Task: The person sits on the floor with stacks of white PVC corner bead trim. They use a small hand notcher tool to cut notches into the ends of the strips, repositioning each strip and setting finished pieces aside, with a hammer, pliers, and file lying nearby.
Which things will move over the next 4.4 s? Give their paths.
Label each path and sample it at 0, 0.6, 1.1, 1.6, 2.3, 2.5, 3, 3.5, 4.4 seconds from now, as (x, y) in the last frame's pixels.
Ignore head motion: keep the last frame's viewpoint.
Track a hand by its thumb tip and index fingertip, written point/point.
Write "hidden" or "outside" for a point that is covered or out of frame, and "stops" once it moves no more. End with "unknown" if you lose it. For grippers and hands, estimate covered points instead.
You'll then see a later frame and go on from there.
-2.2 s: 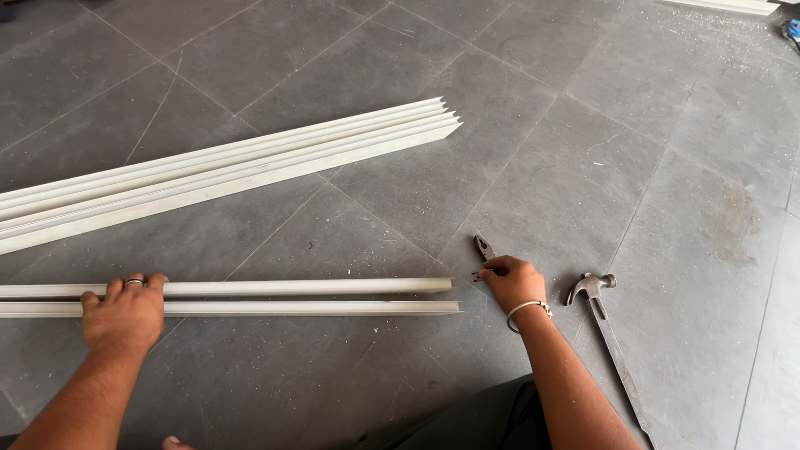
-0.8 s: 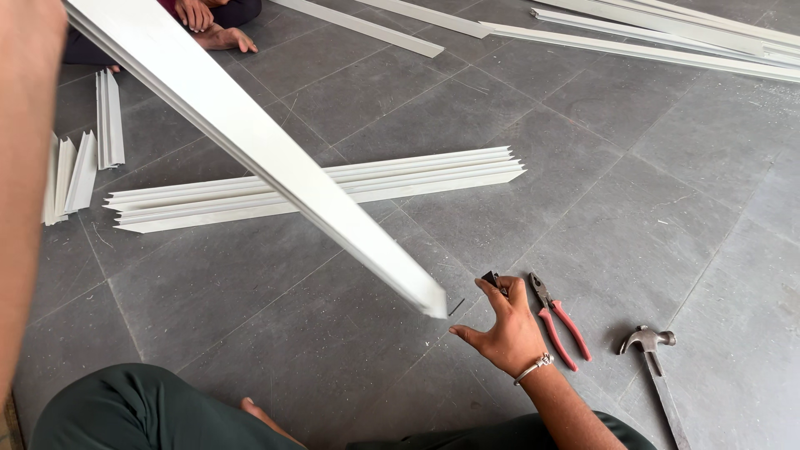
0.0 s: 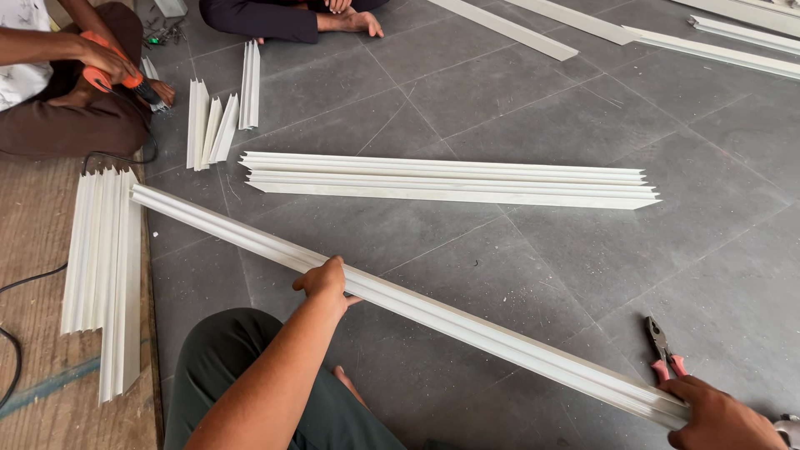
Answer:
claw hammer: (789, 431) (789, 431) (789, 431) (789, 431) outside outside outside outside outside
small metal bracket: hidden hidden (657, 340) outside outside hidden hidden hidden outside
left hand: (338, 260)/(306, 278) (418, 343)/(420, 294) (423, 290)/(416, 263) (447, 300)/(435, 269) outside outside outside outside outside
right hand: (679, 436)/(660, 392) (551, 405)/(563, 380) (656, 340)/(656, 333) outside outside outside outside outside outside

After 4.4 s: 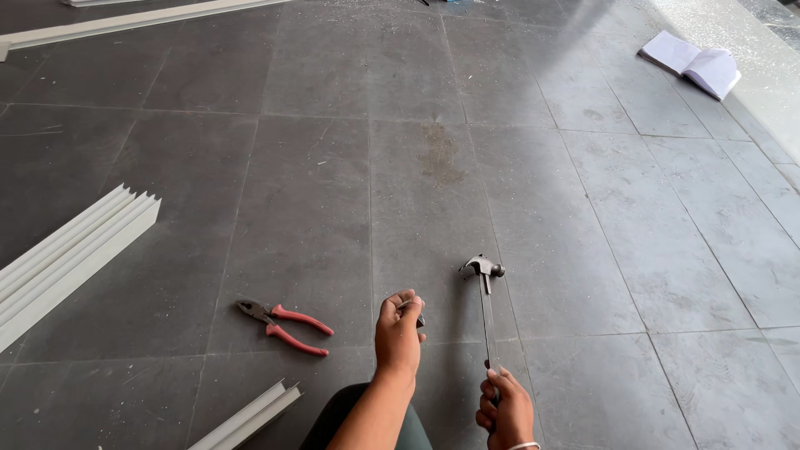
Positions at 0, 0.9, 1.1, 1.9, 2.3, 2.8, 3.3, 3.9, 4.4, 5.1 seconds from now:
long white profile strip: (238, 419) (238, 419) (238, 419) (238, 419) (238, 419) (238, 419) (238, 419) (238, 419) outside outside
long white profile strip: (258, 423) (258, 423) (258, 423) (258, 423) (258, 423) (258, 423) (258, 423) (258, 423) outside outside
claw hammer: (486, 312) (517, 280) stops
small metal bracket: (416, 319) outside outside outside outside (215, 445) (214, 443) (216, 437) (226, 424) (302, 370)
thin metal nail: (405, 304) (406, 281) (296, 328) (275, 381) (261, 402) (270, 381) (250, 396) hidden hidden hidden
left hand: (411, 297)/(412, 293) outside outside outside outside outside (225, 449)/(208, 445) (228, 449)/(206, 440) (236, 436)/(215, 426) (304, 382)/(287, 369)
right hand: (495, 368)/(490, 367) (380, 287)/(384, 281) (266, 367)/(259, 349) (217, 440)/(215, 426) outside/(219, 442) (236, 416)/(233, 407) (223, 430)/(219, 420) (281, 384)/(259, 347) (305, 368)/(286, 333) (323, 347)/(327, 349)

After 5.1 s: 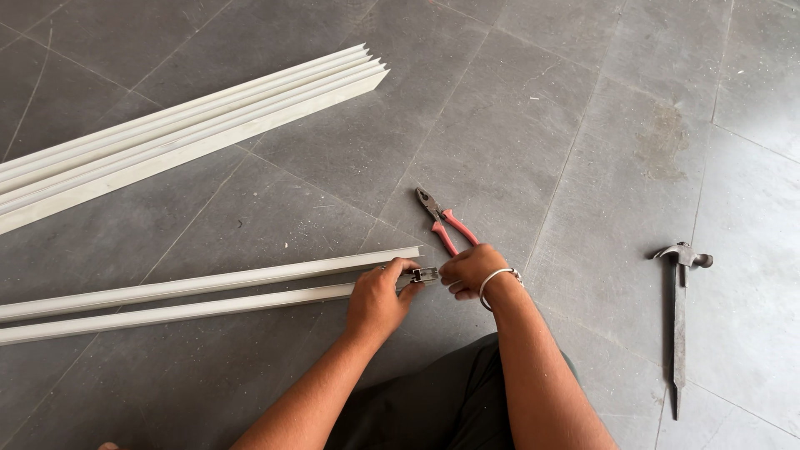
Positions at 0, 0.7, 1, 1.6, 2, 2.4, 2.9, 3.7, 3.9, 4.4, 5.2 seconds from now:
long white profile strip: (212, 310) (226, 308) stops
claw hammer: (680, 306) (680, 304) (663, 298) (496, 158) (483, 176) (479, 179) (478, 230) (494, 253) (487, 185) (495, 182) (470, 187)
small metal bracket: (422, 275) (421, 279) (418, 281) (420, 281) (421, 282) (423, 281) (424, 281) (427, 280) (426, 279) (410, 251) (409, 254)
left hand: (420, 285)/(412, 267) (420, 293)/(412, 271) (420, 290)/(408, 272) (422, 291)/(412, 275) (424, 293)/(416, 275) (425, 294)/(416, 278) (427, 292)/(417, 279) (429, 293)/(419, 277) (432, 288)/(421, 273) (408, 263)/(404, 244) (408, 269)/(401, 254)
right hand: (444, 267)/(444, 271) (658, 311)/(695, 317) (648, 301)/(647, 314) (494, 195)/(484, 195) (481, 208)/(472, 210) (473, 211)/(467, 210) (459, 237)/(480, 266) (472, 264)/(494, 269) (474, 200)/(479, 211) (481, 184)/(476, 210) (453, 191)/(461, 222)

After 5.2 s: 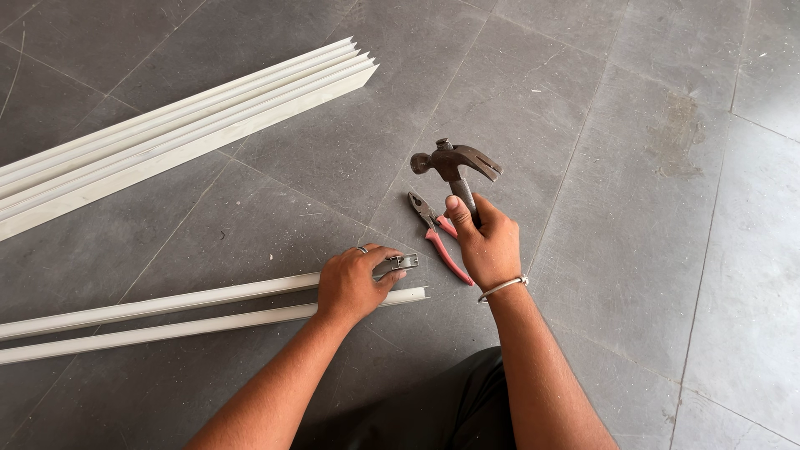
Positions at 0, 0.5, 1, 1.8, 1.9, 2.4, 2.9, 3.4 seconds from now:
claw hammer: (462, 196) (462, 196) (460, 196) (457, 200) (456, 201) (454, 202) (445, 229) (488, 231)
right hand: (447, 197)/(457, 228) (445, 199)/(452, 221) (443, 199)/(452, 225) (439, 204)/(447, 222) (439, 204)/(447, 222) (436, 207)/(445, 226) (434, 242)/(450, 242) (473, 243)/(493, 259)

